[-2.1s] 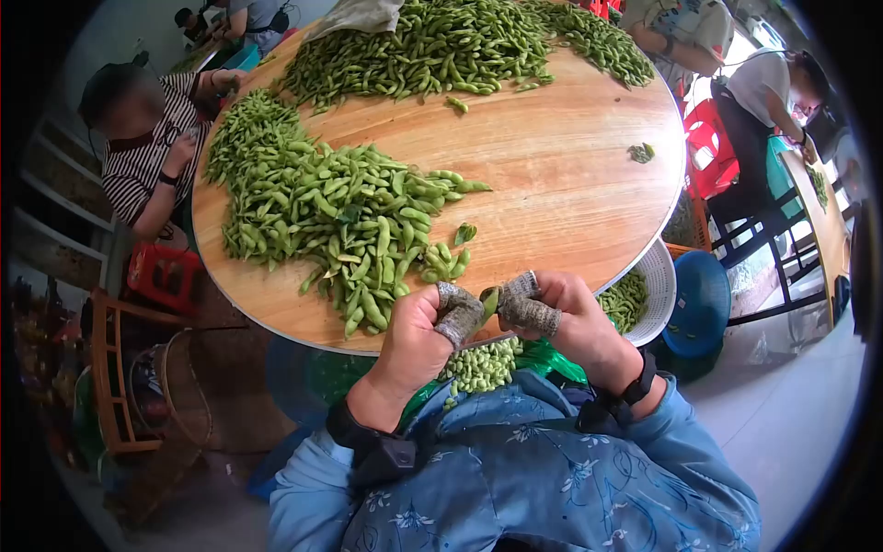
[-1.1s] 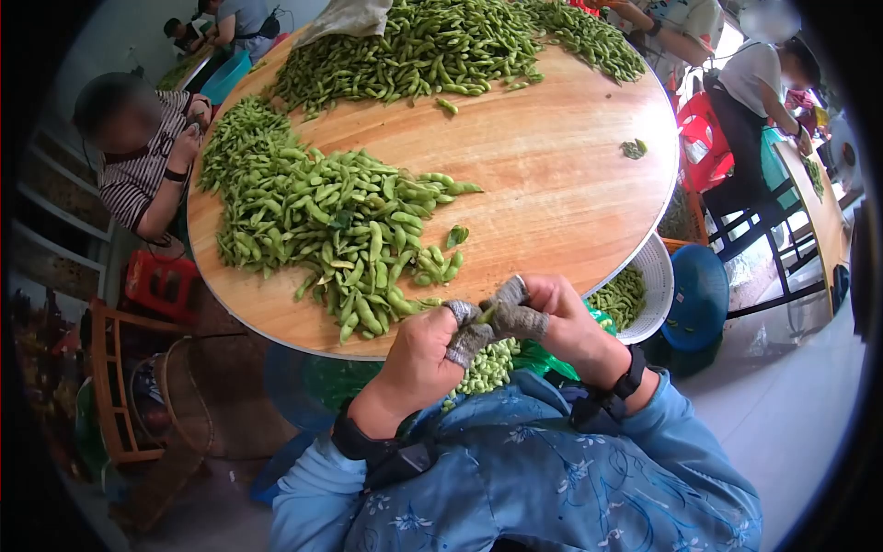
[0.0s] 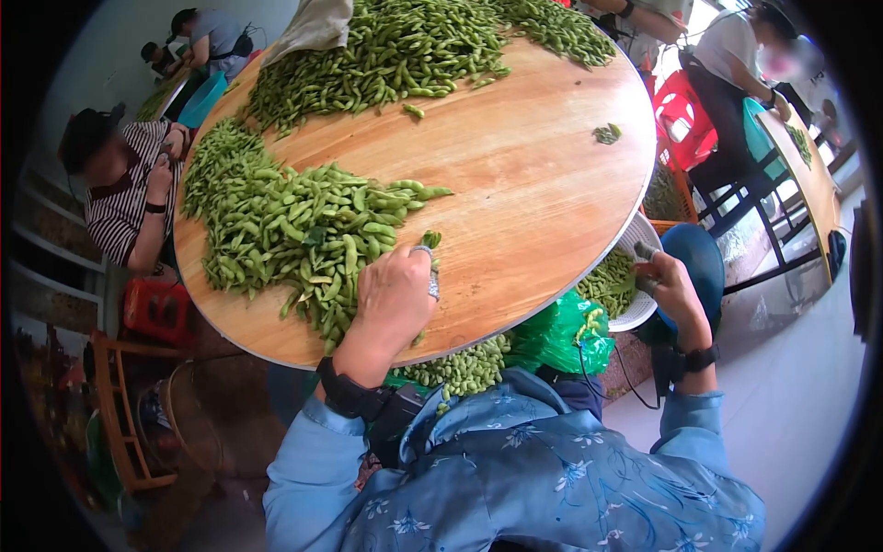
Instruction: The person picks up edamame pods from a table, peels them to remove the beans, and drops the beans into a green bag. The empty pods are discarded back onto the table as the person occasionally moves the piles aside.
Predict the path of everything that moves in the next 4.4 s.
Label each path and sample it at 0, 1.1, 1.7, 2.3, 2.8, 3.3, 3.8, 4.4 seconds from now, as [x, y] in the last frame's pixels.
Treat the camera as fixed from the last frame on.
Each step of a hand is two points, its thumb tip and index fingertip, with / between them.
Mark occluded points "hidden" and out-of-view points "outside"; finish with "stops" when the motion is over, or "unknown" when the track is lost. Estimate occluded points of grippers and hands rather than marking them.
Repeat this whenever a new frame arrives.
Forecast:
green edamame pod: hidden hidden [449, 284] [450, 298] [454, 304] [441, 303] [422, 309] [438, 334]
left hand: [425, 273]/[421, 267] [446, 271]/[441, 260] [429, 277]/[429, 269] [435, 315]/[437, 306] [437, 323]/[438, 316] [440, 312]/[432, 306] [397, 288]/[424, 310] [439, 342]/[450, 347]
right hand: [641, 279]/[646, 276] [647, 288]/[645, 275] [469, 300]/[451, 264] [469, 295]/[455, 295] [471, 297]/[460, 302] [453, 297]/[446, 301] [444, 315]/[438, 309] [455, 350]/[456, 339]

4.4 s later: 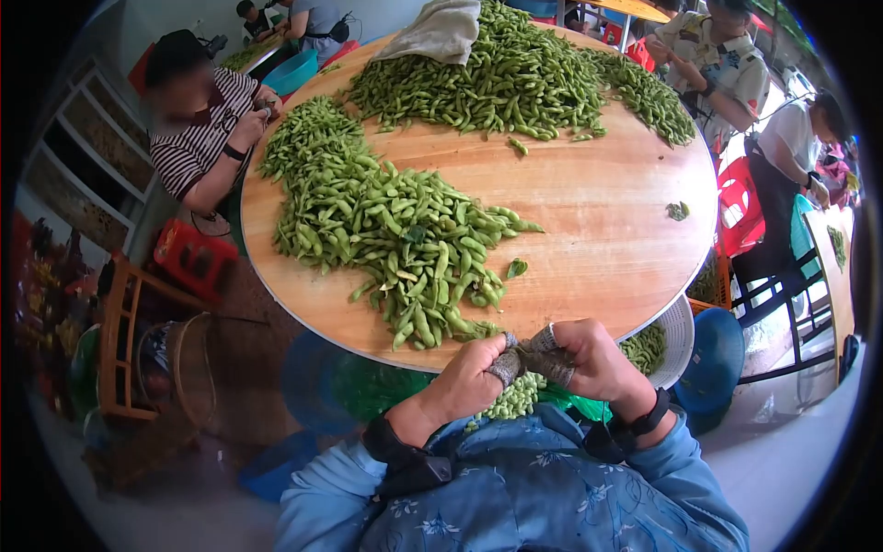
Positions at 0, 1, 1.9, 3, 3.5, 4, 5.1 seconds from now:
green edamame pod: [519, 351] [534, 340] hidden hidden hidden hidden hidden
green edamame pod: hidden [470, 265] [532, 318] [541, 324] [528, 326] [523, 343] [516, 344]
left hand: [515, 358]/[522, 365] [460, 263]/[466, 253] [519, 336]/[515, 322] [515, 342]/[522, 330] [515, 341]/[513, 334] [527, 360]/[527, 357] [512, 360]/[520, 345]
right hand: [534, 367]/[535, 358] [556, 333]/[544, 308] [556, 329]/[540, 318] [561, 326]/[546, 333] [543, 332]/[534, 333] [541, 350]/[536, 350] [535, 354]/[533, 349]

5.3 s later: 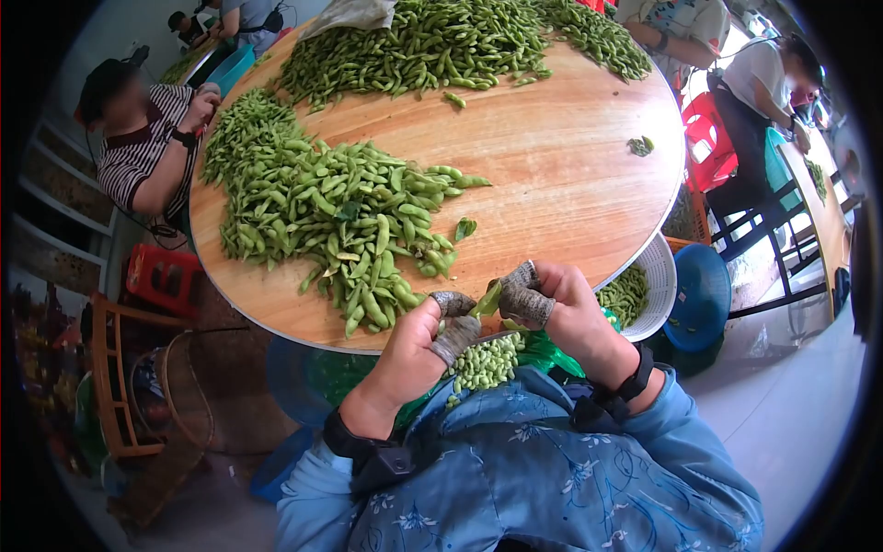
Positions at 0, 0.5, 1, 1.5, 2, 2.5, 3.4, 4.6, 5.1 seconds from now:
green edamame pod: [487, 301] [479, 306] [435, 294] [390, 295] [421, 330] [479, 301] hidden hidden hidden
left hand: [467, 321]/[477, 310] [465, 318]/[473, 323] [424, 304]/[433, 307] [385, 310]/[392, 302] [423, 340]/[426, 339] [468, 299]/[472, 300] [485, 390]/[500, 373] [420, 246]/[423, 234] [448, 256]/[451, 242]
right hand: [504, 294]/[499, 298] [498, 302]/[477, 296] [447, 292]/[436, 282] [400, 296]/[393, 288] [439, 339]/[429, 325] [499, 324]/[504, 311] [657, 310]/[657, 287] [500, 260]/[485, 243] [494, 248]/[483, 243]

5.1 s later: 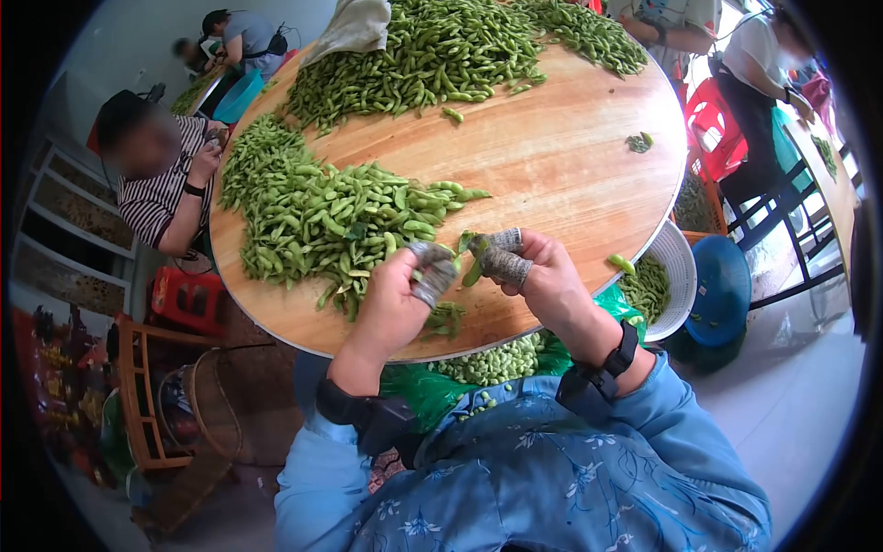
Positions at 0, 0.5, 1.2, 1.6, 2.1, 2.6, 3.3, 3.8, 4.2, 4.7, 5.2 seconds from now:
green edamame pod: [472, 272] [484, 270] [487, 284] [483, 293] [479, 297] [480, 308] hidden hidden hidden hidden hidden
curved green edamame pod: [464, 243] [491, 254] stops
green edamame pod: hidden [451, 269] [451, 269] [451, 269] [451, 269] [451, 269] [452, 269] [476, 290] [470, 287] [482, 297] [476, 299]
left hand: [446, 269]/[450, 256] [471, 289]/[483, 296] [482, 315]/[484, 314] [482, 310]/[469, 305] [458, 295]/[472, 303] [483, 329]/[486, 330] [448, 286]/[436, 271] [460, 305]/[457, 297] [470, 311]/[464, 293] [472, 323]/[462, 310] [474, 321]/[467, 320]
right hand: [487, 259]/[478, 254] [503, 283]/[490, 288] [502, 291]/[493, 297] [497, 292]/[491, 295] [491, 307]/[483, 301] [485, 322]/[483, 324] [652, 301]/[656, 292] [490, 282]/[477, 278] [507, 284]/[489, 273] [502, 297]/[491, 301] [492, 301]/[485, 298]

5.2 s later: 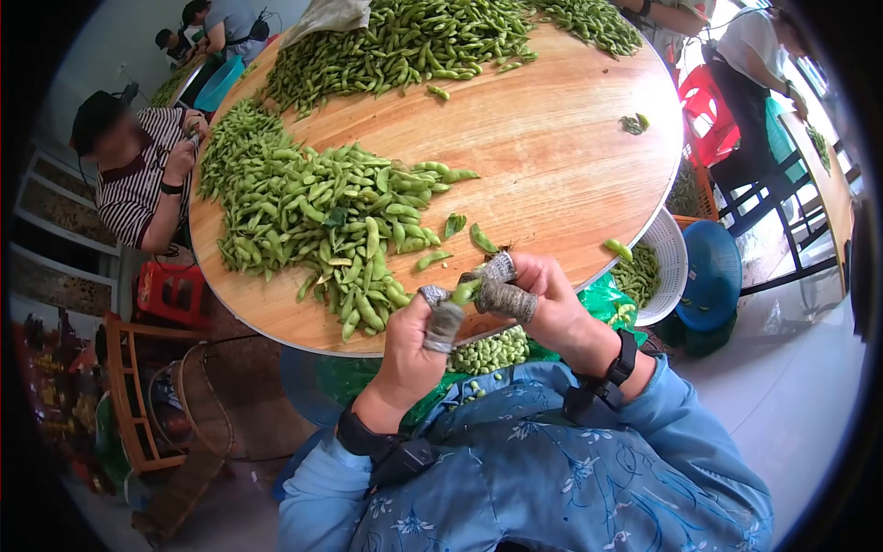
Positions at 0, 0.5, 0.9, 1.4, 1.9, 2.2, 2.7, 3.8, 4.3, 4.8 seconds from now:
green edamame pod: [466, 290] [467, 311] [476, 341] [495, 349] [500, 340] hidden hidden hidden hidden hidden
green edamame pod: [432, 259] [432, 259] [432, 259] [432, 259] [432, 259] [432, 259] [432, 259] [456, 273] [469, 285] [447, 279]
left hand: [464, 313]/[456, 311] [471, 322]/[465, 316] [482, 353]/[482, 352] [474, 355]/[485, 351] [496, 346]/[493, 277] [483, 361]/[489, 301] [486, 380]/[506, 344] [446, 290]/[446, 284] [457, 297]/[453, 290] [444, 307]/[435, 288]
right hand: [483, 291]/[475, 288] [481, 319]/[477, 315] [494, 351]/[493, 347] [519, 346]/[520, 341] [517, 352]/[510, 327] [501, 360]/[493, 345] [618, 309]/[614, 291] [500, 285]/[482, 266] [483, 289]/[467, 286] [469, 283]/[455, 277]

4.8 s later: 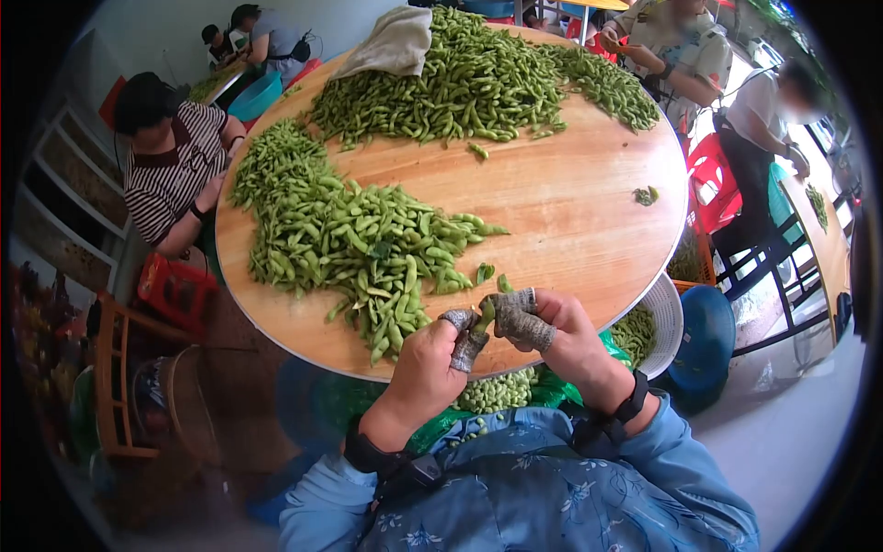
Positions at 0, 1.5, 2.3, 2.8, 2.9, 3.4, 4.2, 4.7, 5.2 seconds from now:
green edamame pod: [484, 316] [481, 335] hidden hidden hidden hidden hidden hidden hidden
green edamame pod: hidden hidden hidden hidden hidden [480, 321] [489, 336] [473, 332] [483, 339]
left hand: [478, 340]/[472, 323] [477, 359]/[480, 344] [514, 403]/[514, 394] [436, 275]/[435, 273] [437, 272]/[428, 271] [477, 335]/[473, 322] [471, 371]/[475, 351] [463, 344]/[458, 332] [476, 359]/[477, 347]
right hand: [508, 319]/[493, 315] [493, 349]/[490, 343] [564, 385]/[561, 374] [593, 347]/[589, 334] [566, 345]/[558, 326] [497, 322]/[490, 309] [506, 331]/[497, 343] [507, 332]/[491, 332] [499, 337]/[489, 333]

